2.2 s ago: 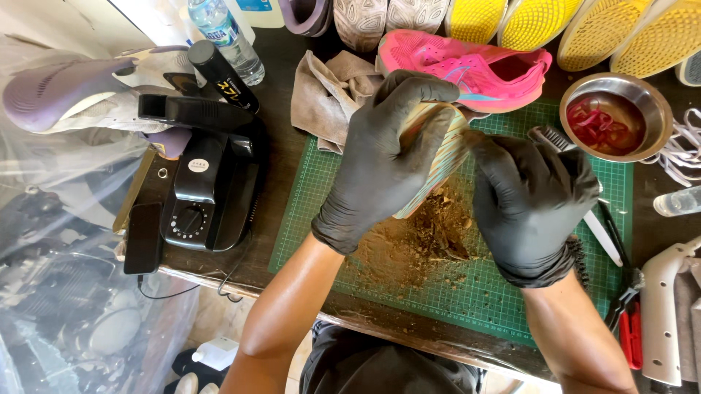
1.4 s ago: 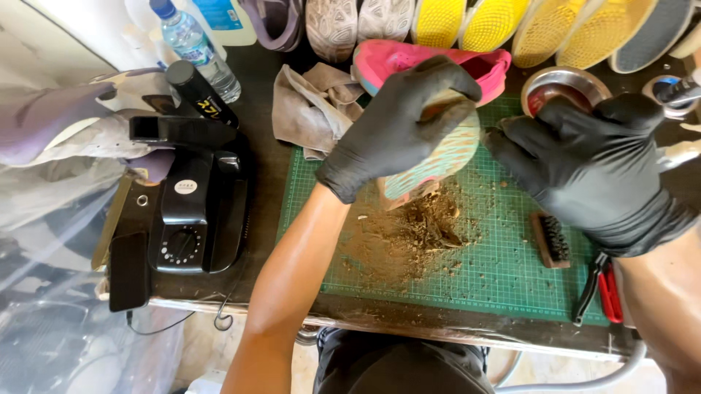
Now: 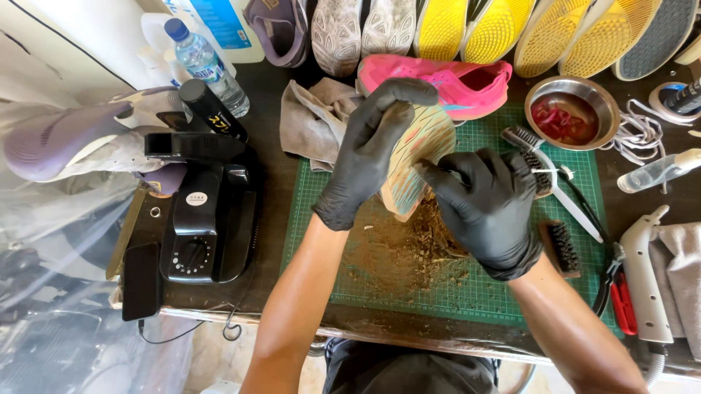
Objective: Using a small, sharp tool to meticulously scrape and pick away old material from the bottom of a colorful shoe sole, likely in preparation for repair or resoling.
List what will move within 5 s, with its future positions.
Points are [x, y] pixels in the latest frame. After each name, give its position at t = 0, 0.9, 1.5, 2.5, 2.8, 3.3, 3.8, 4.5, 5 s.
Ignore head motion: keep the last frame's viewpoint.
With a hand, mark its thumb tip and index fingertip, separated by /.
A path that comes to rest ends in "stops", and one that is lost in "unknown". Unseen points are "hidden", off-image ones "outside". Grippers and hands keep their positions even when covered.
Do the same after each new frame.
thin double-ended metal pick: [493, 170] [502, 166] [508, 163] [507, 171] [504, 178] [503, 176] [505, 163] [498, 166] [494, 168]
left hand: [407, 102]/[434, 92] [444, 110]/[464, 106] [430, 110]/[445, 100] [424, 101]/[446, 96] [425, 98]/[447, 93] [421, 98]/[442, 90] [417, 93]/[440, 83] [416, 95]/[439, 91] [409, 94]/[434, 89]
right hand: [439, 164]/[425, 172] [469, 157]/[438, 158] [473, 156]/[442, 160] [460, 165]/[432, 160] [447, 170]/[423, 161] [440, 163]/[430, 163] [443, 157]/[430, 161] [451, 153]/[422, 153] [424, 167]/[411, 170]

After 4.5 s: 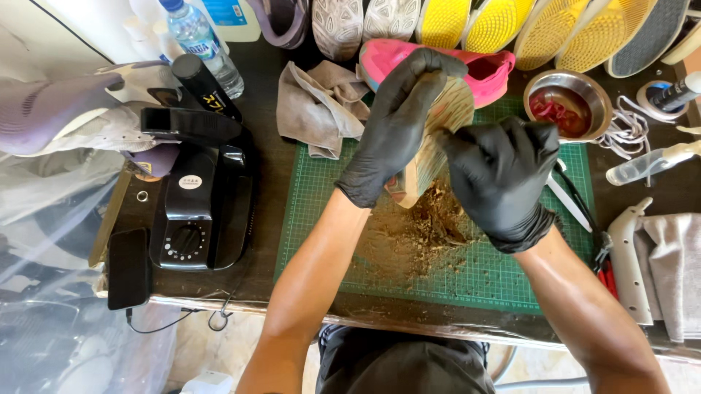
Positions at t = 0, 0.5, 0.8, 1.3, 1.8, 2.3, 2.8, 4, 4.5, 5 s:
thin double-ended metal pick: [518, 150] [514, 152] [523, 146] [524, 143] [526, 135] [527, 139] hidden hidden hidden [534, 125]
right hand: [470, 137]/[442, 135] [442, 150]/[429, 153] [433, 142]/[447, 153] [475, 131]/[443, 134] [439, 144]/[466, 166] [475, 130]/[444, 131] [456, 134]/[443, 139] [462, 133]/[455, 136] [450, 131]/[483, 129] [461, 126]/[446, 135]

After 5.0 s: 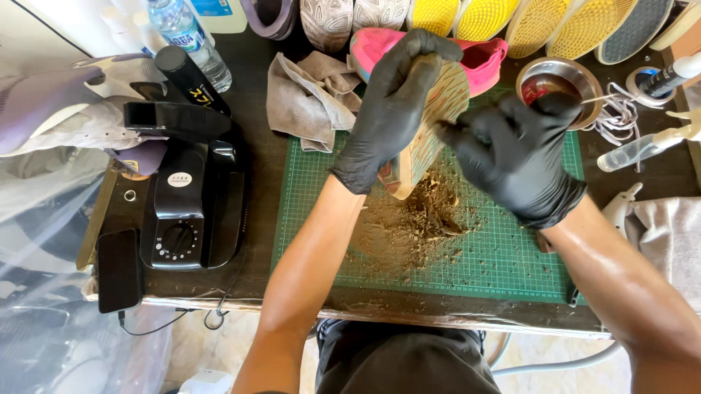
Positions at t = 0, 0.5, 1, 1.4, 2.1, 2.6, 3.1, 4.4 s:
thin double-ended metal pick: [531, 112] [522, 124] [526, 119] [523, 123] [524, 124] [518, 130] [511, 142] hidden
left hand: [433, 58]/[457, 54] [436, 61]/[459, 59] [443, 62]/[464, 60] [444, 67]/[466, 64] [434, 62]/[458, 54] stops
right hand: [457, 115]/[442, 124] [463, 130]/[439, 129] [444, 131]/[452, 133] [444, 143]/[464, 138] [444, 131]/[447, 136] [465, 124]/[439, 139] [441, 145]/[433, 148] [439, 140]/[430, 144]

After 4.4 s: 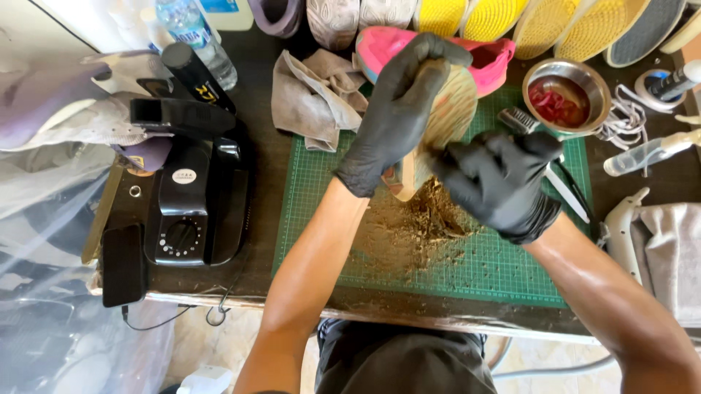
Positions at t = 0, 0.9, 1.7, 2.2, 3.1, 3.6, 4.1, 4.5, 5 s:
thin double-ended metal pick: hidden [534, 191] [519, 188] [495, 160] [479, 171] [477, 173] [480, 177] [477, 182] [474, 176]
left hand: [440, 65]/[464, 62] [431, 94]/[439, 43] [430, 69]/[432, 50] [426, 91]/[438, 76] [428, 92]/[440, 73] [432, 92]/[445, 76] [436, 96]/[449, 79] [436, 96]/[446, 79] [431, 95]/[440, 77]
right hand: [445, 144]/[435, 148] [491, 171]/[492, 184] [488, 178]/[484, 175] [450, 150]/[438, 147] [450, 159]/[438, 161] [448, 162]/[440, 168] [453, 163]/[442, 166] [455, 174]/[435, 171] [445, 165]/[435, 168]

